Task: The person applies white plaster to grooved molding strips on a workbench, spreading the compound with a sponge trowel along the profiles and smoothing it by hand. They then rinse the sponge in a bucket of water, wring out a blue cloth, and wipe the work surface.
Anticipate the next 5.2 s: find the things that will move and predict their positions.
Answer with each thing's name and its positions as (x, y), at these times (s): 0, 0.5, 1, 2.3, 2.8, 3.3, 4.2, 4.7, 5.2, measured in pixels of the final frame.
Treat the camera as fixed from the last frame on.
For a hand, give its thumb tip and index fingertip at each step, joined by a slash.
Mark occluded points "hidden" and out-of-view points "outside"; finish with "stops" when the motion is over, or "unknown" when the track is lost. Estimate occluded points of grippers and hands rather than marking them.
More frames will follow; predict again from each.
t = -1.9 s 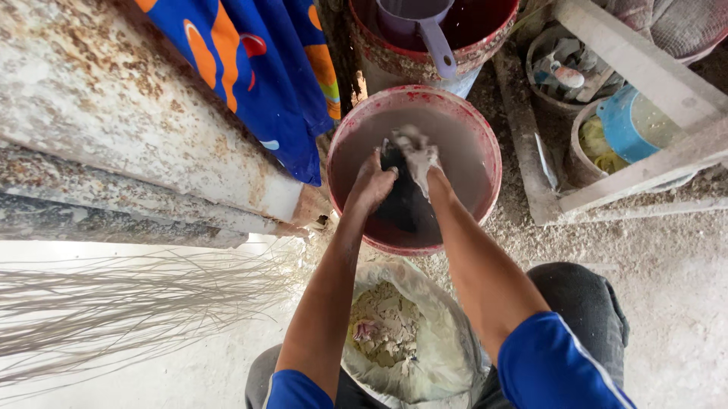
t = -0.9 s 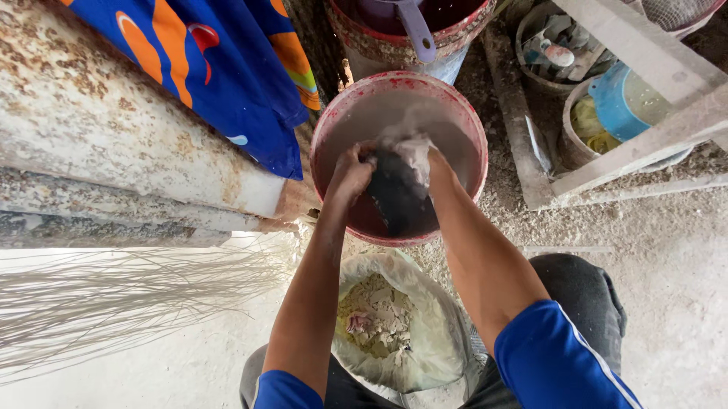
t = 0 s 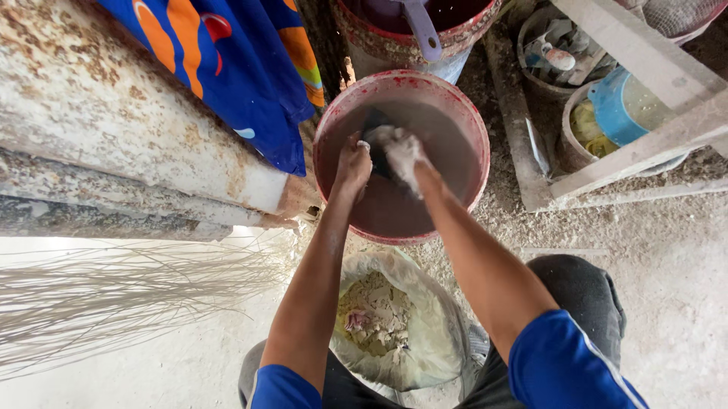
wide dark square scraper: (384, 134) (403, 163) (411, 178) (397, 150) (407, 118) (400, 135) (397, 138) (422, 118) (397, 142)
narrow dark notched scraper: (373, 157) (389, 166) (360, 158) (380, 141) (388, 149) (387, 158) (385, 165) (396, 143) (373, 136)
left hand: (371, 138)/(373, 138) (358, 121)/(380, 123) (349, 110)/(370, 120) (386, 138)/(386, 138) (386, 143)/(392, 137) (401, 144)/(406, 128) (394, 153)/(395, 138) (392, 137)/(391, 113) (372, 115)/(371, 116)
right hand: (373, 145)/(384, 136) (379, 138)/(385, 137) (392, 164)/(400, 145) (399, 145)/(413, 131) (401, 133)/(417, 120) (415, 142)/(412, 112) (408, 143)/(419, 124) (409, 131)/(423, 128) (400, 145)/(417, 132)

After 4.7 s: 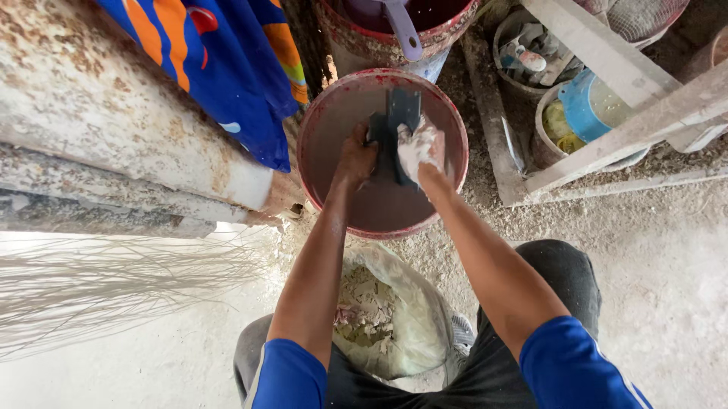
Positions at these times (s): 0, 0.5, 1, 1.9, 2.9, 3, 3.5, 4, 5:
wide dark square scraper: (404, 116) (380, 140) (398, 127) (415, 116) (381, 138) (389, 121) (395, 127) (385, 132) (406, 120)
narrow dark notched scraper: (379, 141) (356, 134) (370, 139) (383, 152) (367, 147) (371, 145) (372, 144) (366, 139) (369, 153)
left hand: (374, 135)/(373, 111) (355, 113)/(354, 114) (367, 119)/(361, 130) (382, 148)/(377, 147) (375, 149)/(370, 121) (376, 147)/(370, 117) (374, 148)/(374, 119) (377, 141)/(375, 113) (383, 128)/(372, 103)
right hand: (391, 129)/(404, 126) (383, 143)/(399, 130) (386, 136)/(401, 134) (410, 126)/(421, 114) (383, 138)/(399, 127) (384, 137)/(396, 128) (391, 136)/(406, 131) (388, 133)/(403, 119) (406, 142)/(420, 125)

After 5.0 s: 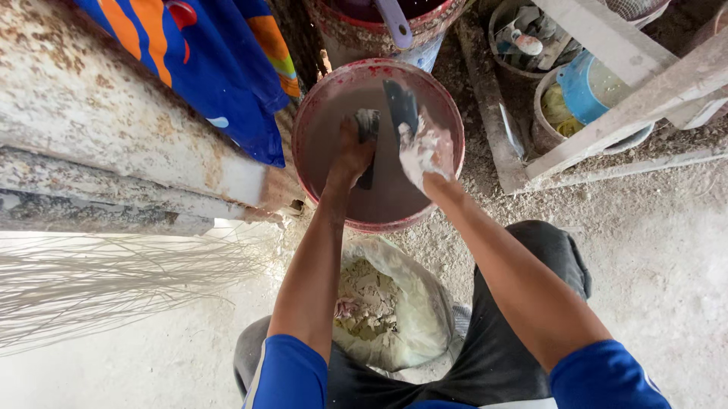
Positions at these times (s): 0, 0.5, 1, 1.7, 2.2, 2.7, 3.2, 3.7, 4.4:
wide dark square scraper: (402, 110) (388, 124) (386, 121) (392, 115) (400, 162) (400, 144) (396, 164) (379, 162) (375, 169)
narrow dark notched scraper: (366, 145) (374, 137) (372, 142) (375, 137) (366, 157) (389, 173) (381, 186) (359, 151) (350, 145)
left hand: (378, 120)/(367, 95) (386, 138)/(387, 123) (373, 145)/(375, 117) (380, 140)/(376, 111) (361, 109)/(361, 119) (402, 151)/(397, 154) (396, 149)/(392, 152) (362, 115)/(354, 122) (343, 138)/(341, 138)
right hand: (403, 133)/(416, 115) (388, 141)/(395, 126) (392, 133)/(408, 121) (387, 139)/(401, 127) (391, 137)/(397, 126) (386, 110)/(391, 114) (380, 116)/(395, 120) (368, 150)/(379, 136) (375, 135)/(378, 111)

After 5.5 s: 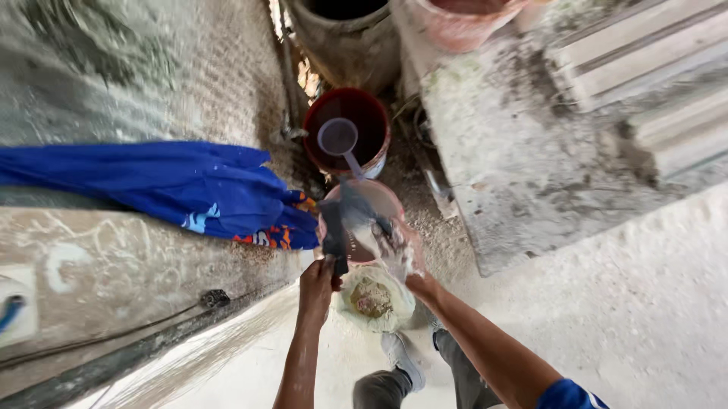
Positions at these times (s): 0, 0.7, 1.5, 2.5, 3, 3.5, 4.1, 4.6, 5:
wide dark square scraper: (362, 211) (445, 246) outside outside outside outside hidden hidden hidden
narrow dark notched scraper: (333, 235) (398, 255) (436, 213) (514, 165) outside outside hidden hidden hidden
left hand: (333, 257)/(340, 270) (387, 275)/(392, 289) (441, 234)/(452, 252) (507, 188)/(520, 207) (454, 218)/(458, 222) (460, 248)/(453, 251) (372, 276)/(383, 275) (354, 254)/(365, 254) (376, 216)/(363, 218)
right hand: (375, 240)/(375, 228) (455, 255)/(464, 243) outside (518, 173)/(517, 171) outside outside (396, 228)/(397, 207) (351, 241)/(358, 232) (358, 241)/(359, 236)

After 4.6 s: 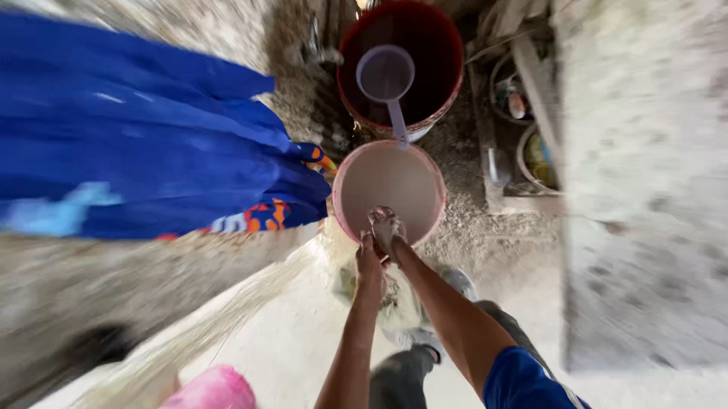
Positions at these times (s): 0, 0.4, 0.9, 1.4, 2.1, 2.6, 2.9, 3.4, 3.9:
left hand: (368, 235)/(381, 237) (406, 191)/(389, 188) (396, 167)/(396, 164) (386, 164)/(389, 161) (386, 167)/(381, 158) (384, 164)/(375, 159) (380, 161)/(385, 159) (389, 156)/(389, 155) (391, 159)/(389, 155)
right hand: (368, 216)/(380, 205) (376, 215)/(379, 207) (369, 168)/(376, 160) (373, 163)/(382, 153) (365, 184)/(377, 167) (378, 150)/(376, 154) (376, 156)/(376, 160) (378, 164)/(379, 168) (375, 174)/(376, 174)

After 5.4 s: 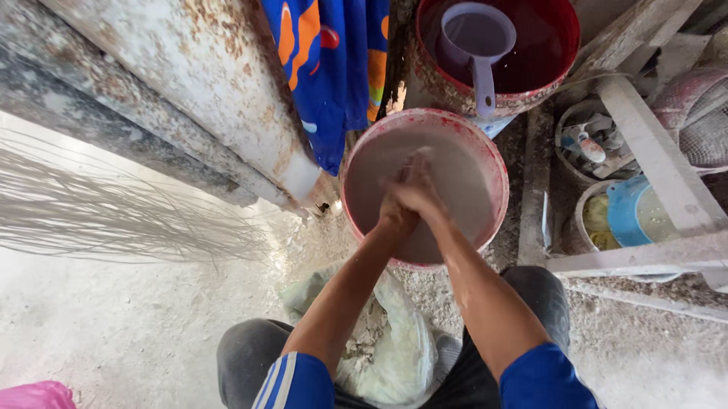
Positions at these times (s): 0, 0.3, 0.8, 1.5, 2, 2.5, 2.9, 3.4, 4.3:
left hand: (421, 215)/(431, 187) (413, 220)/(425, 193) (424, 210)/(428, 194) (421, 201)/(423, 175) (418, 201)/(424, 173) (411, 214)/(418, 181) (418, 211)/(424, 179) (414, 203)/(417, 171) (428, 178)/(423, 165)
right hand: (397, 165)/(412, 147) (395, 168)/(404, 176) (403, 163)/(406, 168) (406, 161)/(409, 156) (429, 152)/(417, 158) (410, 152)/(406, 158) (410, 156)/(409, 162) (422, 153)/(414, 158) (407, 155)/(402, 167)

